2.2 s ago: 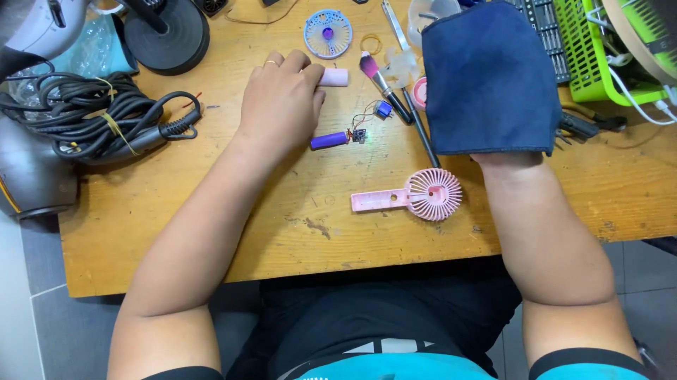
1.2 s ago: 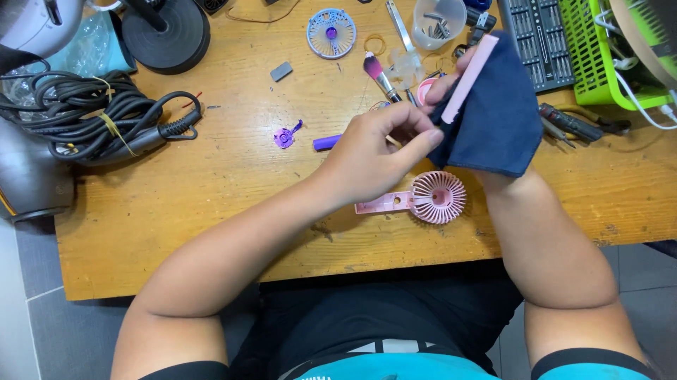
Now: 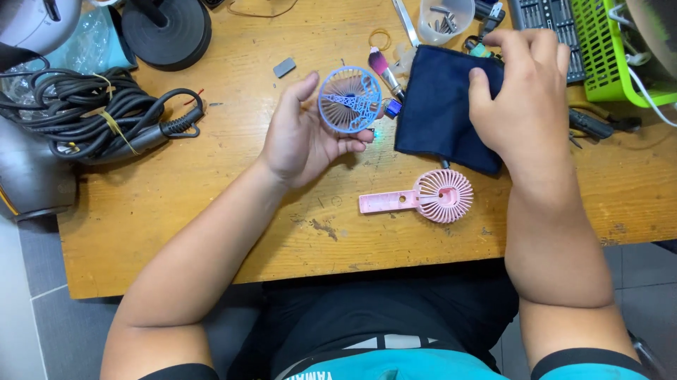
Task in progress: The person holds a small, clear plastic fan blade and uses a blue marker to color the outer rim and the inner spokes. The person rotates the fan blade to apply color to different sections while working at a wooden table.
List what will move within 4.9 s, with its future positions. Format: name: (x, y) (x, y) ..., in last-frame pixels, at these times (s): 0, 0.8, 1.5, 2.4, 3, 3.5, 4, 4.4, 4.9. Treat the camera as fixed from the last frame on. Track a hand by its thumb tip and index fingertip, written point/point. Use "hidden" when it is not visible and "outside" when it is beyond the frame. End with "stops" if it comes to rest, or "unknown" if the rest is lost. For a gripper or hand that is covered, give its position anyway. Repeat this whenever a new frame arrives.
dark blue cloth: (450, 106) (459, 89) (459, 89) (444, 89) (499, 92) (540, 94) (479, 75) (411, 53) (466, 40)
clear spoked fan disc with blue hub: (348, 101) (373, 116) (345, 96) (354, 110) (376, 122) (385, 143) (395, 148) (386, 147) (386, 152)
blue Eiffel Tower ring: (350, 99) (373, 123) (414, 91) (388, 76) hidden hidden (468, 68) (480, 57) outside
left hand: (324, 85)/(364, 81) (371, 133)/(381, 117) (356, 112)/(349, 66) (358, 119)/(357, 75) (375, 140)/(380, 120) (381, 156)/(392, 144) (380, 159)/(403, 149) stops
right hand: (477, 71)/(485, 44) (393, 132)/(391, 92) (439, 86)/(446, 79) (469, 102)/(459, 93) unknown

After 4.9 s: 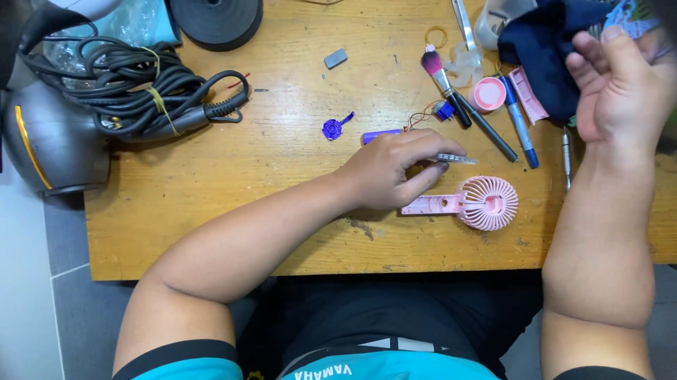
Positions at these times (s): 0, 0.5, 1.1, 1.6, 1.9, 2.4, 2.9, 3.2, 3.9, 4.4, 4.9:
dark blue cloth: (545, 53) (576, 57) (584, 57) stops
clear spoked fan disc with blue hub: (452, 159) (454, 160) (452, 160) (452, 163) (451, 165) (449, 157) (438, 131) (436, 132) (436, 151) (440, 142) (441, 137)
blue Eiffel Tower ring: (629, 18) outside (583, 36) (481, 41) (406, 67) (344, 94) stops
blue marker: (517, 119) (517, 119) (517, 119) (517, 119) (517, 119) (517, 119) (518, 120) (518, 121) (518, 122) (525, 115) (519, 102)
left hand: (437, 166)/(462, 158) (437, 168)/(464, 158) (438, 171)/(464, 160) (438, 171)/(462, 161) (437, 172)/(460, 163) (431, 166)/(455, 153) (418, 153)/(446, 117) (429, 151)/(443, 109) (427, 157)/(449, 121) (431, 154)/(446, 112) (435, 151)/(444, 103)
right hand: (624, 28)/(638, 42) outside/(668, 42) outside/(661, 15) (470, 56)/(485, 16) (408, 79)/(406, 37) (485, 86)/(497, 40) (481, 115)/(483, 81) (480, 115)/(479, 92) (517, 123)/(525, 118) (529, 125)/(537, 115) (506, 99)/(501, 84)

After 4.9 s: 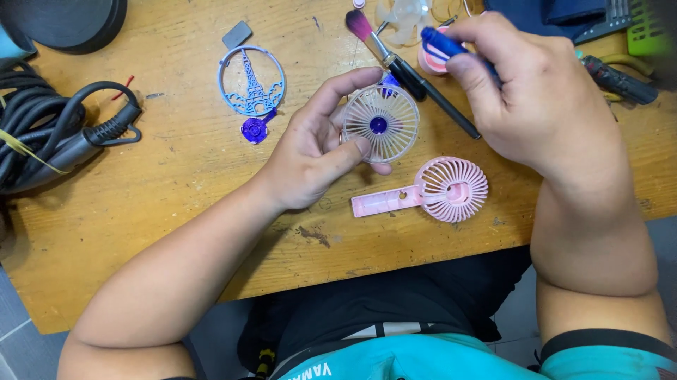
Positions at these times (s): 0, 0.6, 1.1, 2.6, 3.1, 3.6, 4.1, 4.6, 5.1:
blue marker: (474, 61) (421, 103) (478, 97) (543, 110) (475, 132) (456, 138) (450, 137) stops
left hand: (373, 145)/(377, 77) (368, 136)/(366, 74) (359, 138)/(374, 115) (377, 140)/(373, 87) (373, 137)/(358, 88) (375, 143)/(377, 101) (373, 143)/(376, 104) (373, 142)/(379, 107) (376, 145)/(377, 109)
right hand: (458, 59)/(450, 37) (427, 113)/(416, 91) (436, 95)/(450, 58) (496, 68)/(499, 36) (432, 135)/(442, 109) (420, 140)/(430, 116) stops

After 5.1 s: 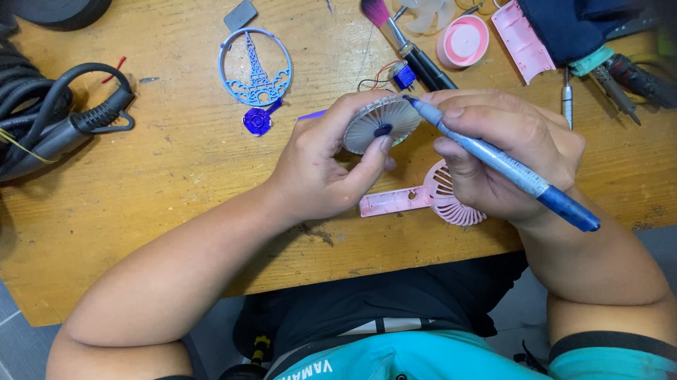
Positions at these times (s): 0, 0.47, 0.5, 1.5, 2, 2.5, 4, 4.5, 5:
clear spoked fan disc with blue hub: (383, 126) (381, 126) (381, 126) (378, 122) (372, 116) (380, 126) stops
blue marker: (501, 161) (502, 160) (503, 160) (500, 154) (493, 161) (493, 161) (492, 170) (494, 168) (517, 164)
left hand: (389, 144)/(393, 105) (387, 144)/(392, 105) (387, 144)/(392, 105) (382, 136)/(392, 99) (375, 130)/(375, 93) (386, 135)/(376, 105) (385, 136)/(381, 88) (384, 136)/(379, 89) (384, 133)/(372, 86)
right hand: (437, 142)/(451, 116) (439, 139)/(453, 116) (439, 137)/(455, 116) (442, 133)/(452, 114) (438, 136)/(447, 115) (435, 139)/(443, 119) (434, 145)/(443, 124) (438, 142)/(446, 122) (453, 134)/(464, 117)

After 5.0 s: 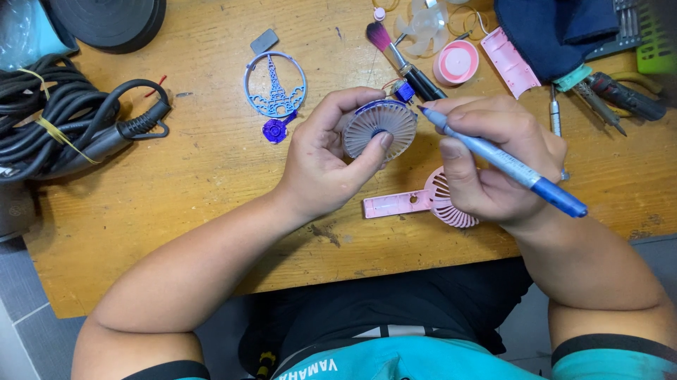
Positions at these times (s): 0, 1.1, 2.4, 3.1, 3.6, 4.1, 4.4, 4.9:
clear spoked fan disc with blue hub: (380, 131) (382, 132) (374, 125) (370, 125) (368, 119) (382, 130) stops
blue marker: (502, 160) (477, 163) (480, 162) (473, 164) (493, 164) (487, 144) (486, 159) (480, 161)
left hand: (387, 138)/(377, 97) (388, 139)/(381, 111) (379, 128)/(367, 104) (377, 126)/(357, 92) (373, 120)/(351, 90) (382, 130)/(355, 97) (383, 130)/(363, 103) (384, 131)/(364, 107)
right hand: (446, 135)/(455, 121) (425, 147)/(432, 128) (430, 141)/(437, 122) (426, 143)/(430, 124) (438, 140)/(446, 123) (446, 139)/(452, 106) (438, 144)/(437, 116) (431, 148)/(429, 120)

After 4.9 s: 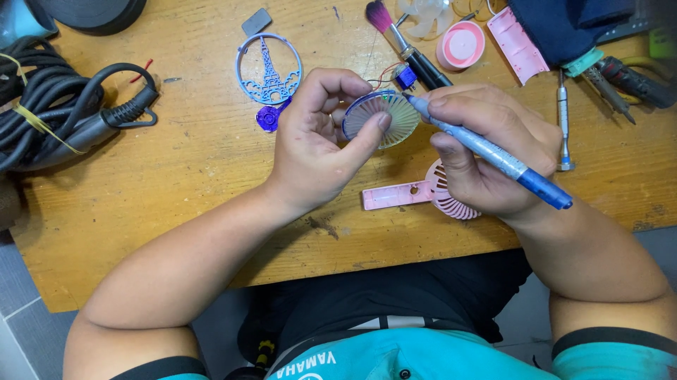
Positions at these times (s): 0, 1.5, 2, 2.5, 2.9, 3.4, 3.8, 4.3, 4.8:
clear spoked fan disc with blue hub: (381, 119) (374, 104) (371, 102) (376, 106) (383, 111) stops
blue marker: (487, 151) (493, 144) (490, 144) (487, 143) (485, 135) (489, 136) (488, 142) (493, 145) (495, 147)
left hand: (384, 119)/(363, 93) (370, 104)/(342, 81) (366, 102)/(334, 77) (376, 105)/(365, 62) (381, 110)/(379, 68) (384, 113)/(384, 84) (381, 114)/(376, 86) stops
right hand: (435, 138)/(432, 107) (440, 124)/(439, 99) (438, 126)/(436, 104) (438, 125)/(434, 100) (437, 117)/(435, 98) (438, 115)/(435, 97) (437, 127)/(435, 100) (441, 126)/(437, 101) (444, 125)/(439, 103)

